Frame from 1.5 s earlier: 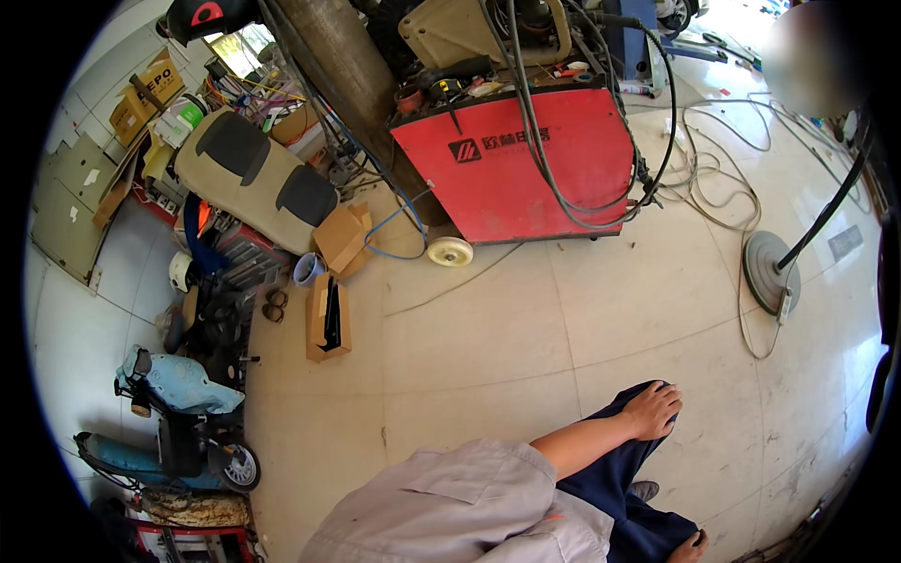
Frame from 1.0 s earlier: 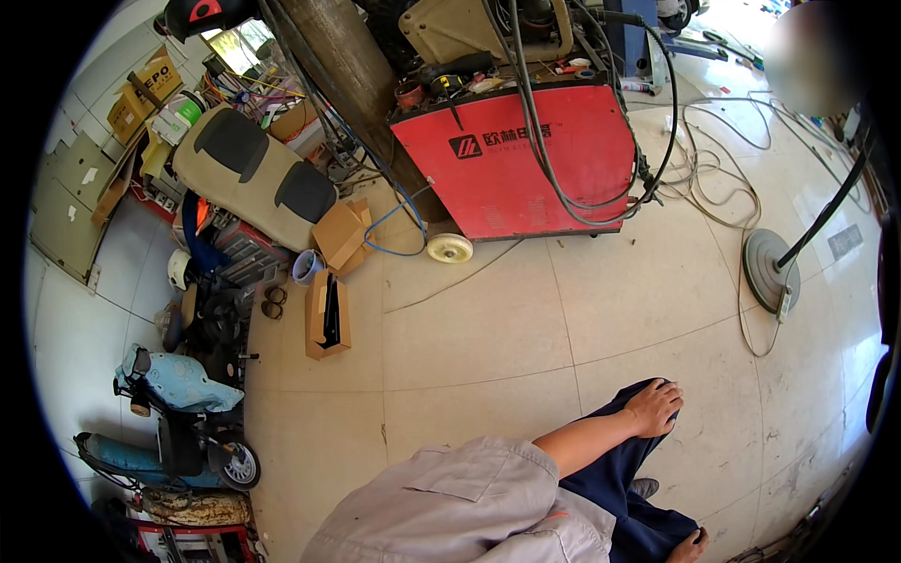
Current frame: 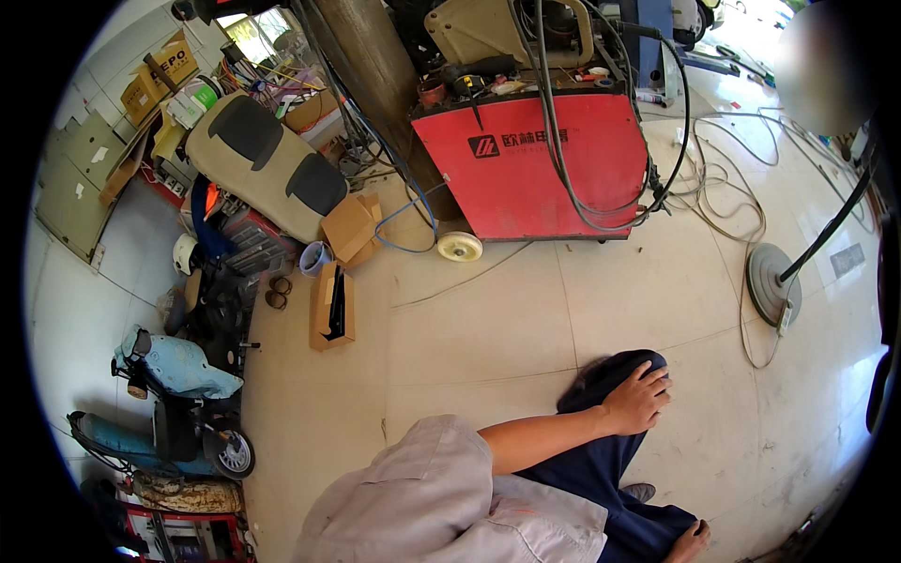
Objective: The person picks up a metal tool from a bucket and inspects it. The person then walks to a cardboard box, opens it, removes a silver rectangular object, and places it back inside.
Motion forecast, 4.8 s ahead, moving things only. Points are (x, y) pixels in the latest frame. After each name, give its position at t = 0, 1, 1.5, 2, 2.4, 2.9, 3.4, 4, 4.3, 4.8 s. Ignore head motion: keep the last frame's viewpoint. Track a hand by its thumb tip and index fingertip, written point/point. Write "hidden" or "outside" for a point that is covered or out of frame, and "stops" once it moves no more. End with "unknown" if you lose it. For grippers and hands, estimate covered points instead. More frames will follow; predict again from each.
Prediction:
brown cardboard box: (332, 307) (332, 307) (332, 307) (332, 307) (332, 307) (326, 313) (317, 312) (334, 326) (324, 316) (315, 304)
silver power bank with cable: hidden hidden hidden hidden hidden hidden (335, 321) (346, 325) (332, 318) (321, 303)
black foam sheet: (336, 305) (336, 305) (336, 305) (336, 305) (336, 305) (337, 304) (304, 309) (340, 320) (321, 312) (313, 296)
left hand: (655, 415)/(665, 398) (501, 351)/(504, 321) (404, 347)/(396, 320) (334, 368)/(320, 352) (335, 329)/(329, 322) (340, 334)/(332, 331) (309, 318)/(304, 319) (352, 331)/(343, 328) (334, 315)/(330, 315) (319, 299)/(321, 303)
right hand: (697, 519)/(702, 520) (600, 496)/(613, 498) (570, 409)/(579, 406) (438, 338)/(439, 330) (328, 345)/(331, 336) (315, 338)/(317, 330) (319, 332)/(319, 323) (327, 316)/(328, 305) stops

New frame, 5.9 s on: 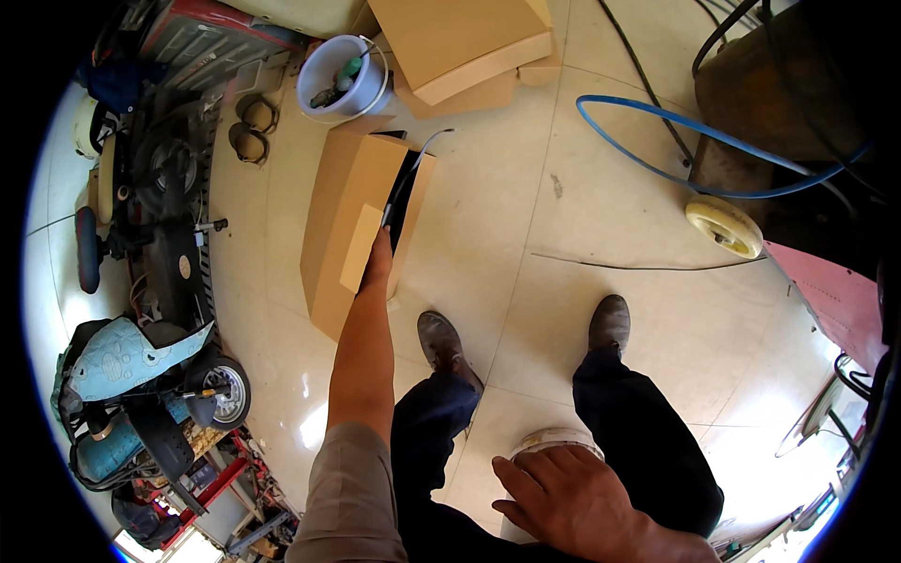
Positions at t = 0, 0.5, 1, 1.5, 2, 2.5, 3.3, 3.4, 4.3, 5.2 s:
brown cardboard box: (459, 42) (459, 42) (459, 42) (459, 42) (455, 20) (446, 36) (451, 42) (450, 42) outside (439, 34)
black foam sheet: (400, 180) (411, 217) hidden hidden hidden hidden hidden hidden hidden hidden
left hand: (388, 230)/(366, 212) (408, 241)/(392, 229) (521, 227)/(525, 200) (408, 86)/(404, 107) (389, 94)/(410, 102) (458, 91)/(470, 106) (454, 125)/(462, 137) (454, 125)/(462, 137) (367, 105)/(394, 92) (460, 124)/(409, 81)
right hand: (508, 505)/(509, 467) (511, 508)/(507, 466) (501, 503)/(505, 466) (536, 460)/(550, 419) (525, 454)/(536, 410) (527, 460)/(535, 415) (549, 460)/(567, 426) (550, 460)/(569, 427) (531, 459)/(542, 402) (537, 452)/(549, 398)

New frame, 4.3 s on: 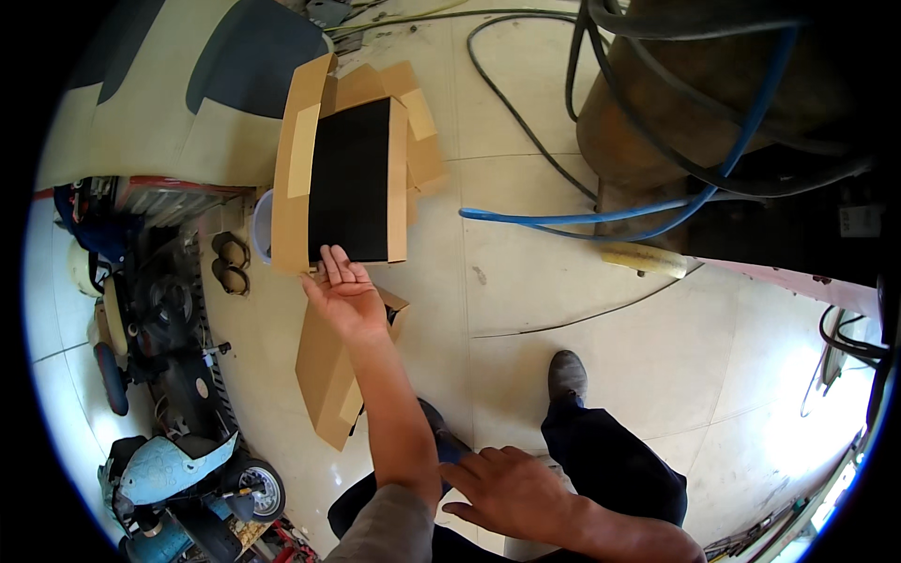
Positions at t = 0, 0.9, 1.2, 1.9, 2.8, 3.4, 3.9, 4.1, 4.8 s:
brown cardboard box: (339, 176) (344, 178) (347, 176) (353, 175) (314, 175) (344, 173) (332, 177) (331, 173) (326, 171)
silver power bank with cable: hidden hidden hidden hidden (359, 163) (369, 157) (359, 148) (355, 144) (345, 152)
black foam sheet: (351, 180) (363, 177) (366, 175) (372, 171) (283, 155) (348, 147) (326, 158) (323, 152) (316, 150)
left hand: (299, 276)/(318, 252) (387, 244)/(339, 216) (385, 239)/(341, 213) (395, 233)/(345, 210) (289, 214)/(281, 205) (363, 179)/(326, 171) (347, 156)/(356, 162) (329, 163)/(357, 167) (313, 180)/(352, 172)
right hand: (452, 508)/(452, 470) (451, 503)/(453, 467) (454, 501)/(456, 466) (453, 502)/(454, 468) (454, 501)/(457, 472) (461, 495)/(462, 459) (455, 488)/(458, 452) (456, 487)/(459, 450) (455, 495)/(455, 459)

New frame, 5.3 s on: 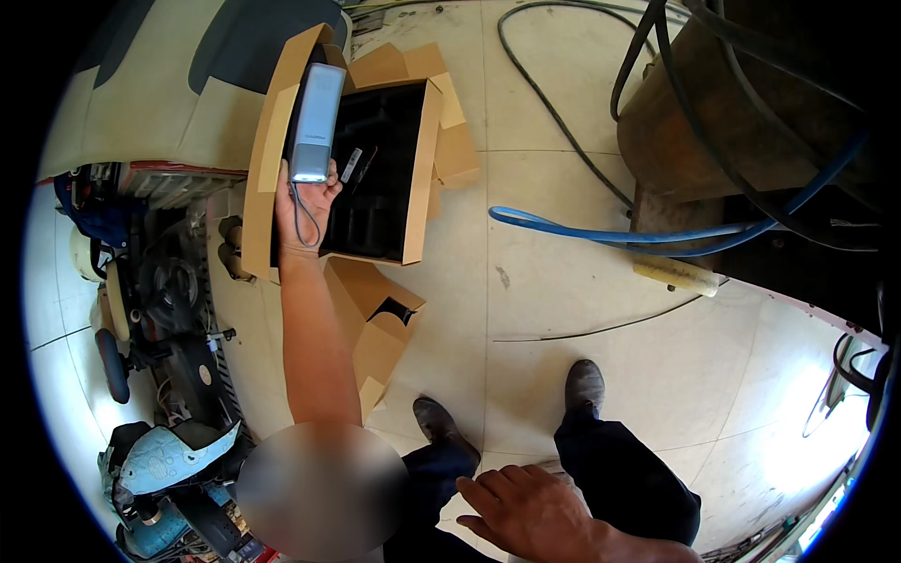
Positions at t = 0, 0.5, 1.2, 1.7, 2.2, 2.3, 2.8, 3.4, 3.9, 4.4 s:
brown cardboard box: (345, 166) (345, 166) (341, 162) (340, 165) (342, 164) (343, 164) (359, 159) (373, 156) (397, 150) (386, 155)
silver power bank with cable: (317, 124) (324, 129) (332, 132) (344, 134) (353, 134) (354, 134) (384, 141) hidden hidden hidden
black foam sheet: (297, 120) (300, 103) (311, 101) (314, 107) (319, 106) (320, 106) (366, 140) (398, 148) (433, 141) hidden
left hand: (283, 159)/(320, 150) (285, 161)/(326, 163) (289, 162)/(329, 160) (301, 161)/(342, 156) (308, 159)/(350, 153) (311, 159)/(350, 153) (380, 166)/(361, 157) (411, 225)/(392, 217) (453, 218)/(430, 211) (475, 291)/(450, 269)
right hand: (470, 521)/(476, 491) (470, 521)/(475, 489) (471, 520)/(477, 489) (472, 520)/(478, 485) (473, 520)/(480, 486) (475, 521)/(483, 486) (475, 521)/(481, 486) (472, 527)/(477, 495) (485, 522)/(494, 486) (482, 525)/(493, 501)

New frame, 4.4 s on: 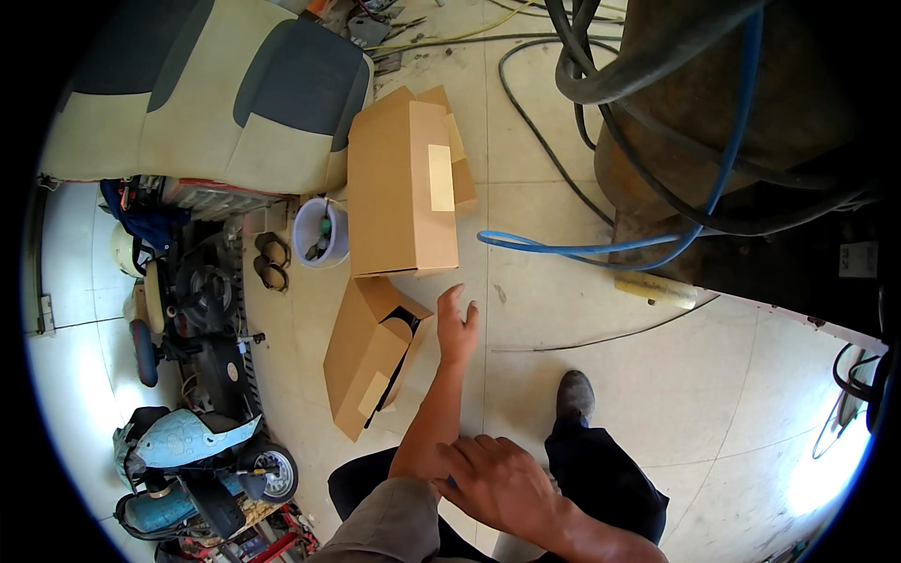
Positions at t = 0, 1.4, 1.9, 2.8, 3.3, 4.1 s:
brown cardboard box: (401, 186) (326, 309) (371, 338) (344, 301) stops
brown cardboard box: (459, 155) (459, 155) (459, 155) (412, 167) (391, 146) (397, 158)
left hand: (474, 302)/(453, 283) (269, 376)/(289, 356) (333, 381)/(342, 381) (454, 208)/(452, 179) (382, 197)/(398, 172) (472, 208)/(454, 189)
right hand: (442, 482)/(453, 460) (404, 489)/(402, 459) (424, 492)/(427, 459) (469, 468)/(470, 422) (467, 451)/(469, 405) (461, 461)/(463, 415)

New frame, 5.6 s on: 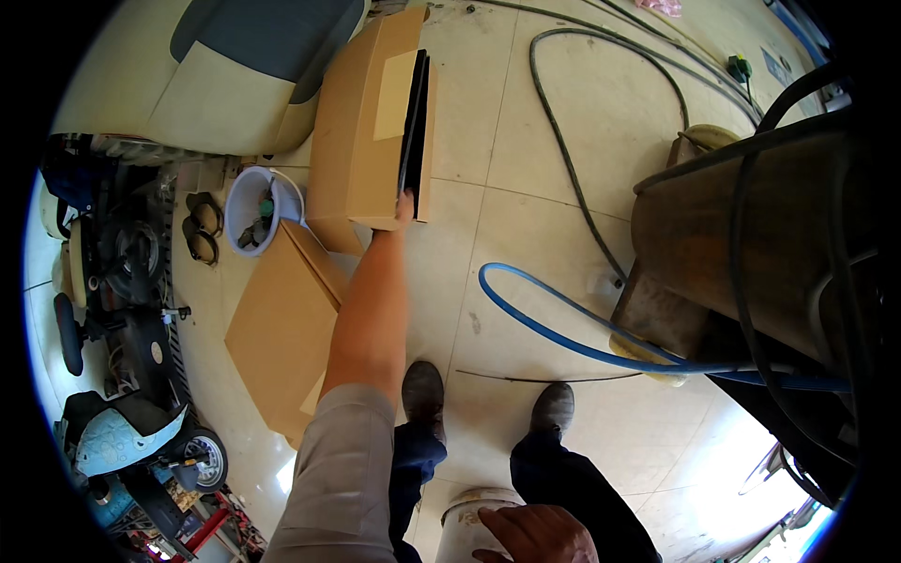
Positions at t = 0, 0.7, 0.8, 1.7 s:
brown cardboard box: (372, 138) (394, 133) (385, 134) (394, 138)
black foam sheet: (412, 124) (406, 117) (395, 116) (416, 125)
left hand: (412, 185)/(388, 174) (386, 174)/(372, 172) (376, 176)/(370, 173) (425, 203)/(422, 202)

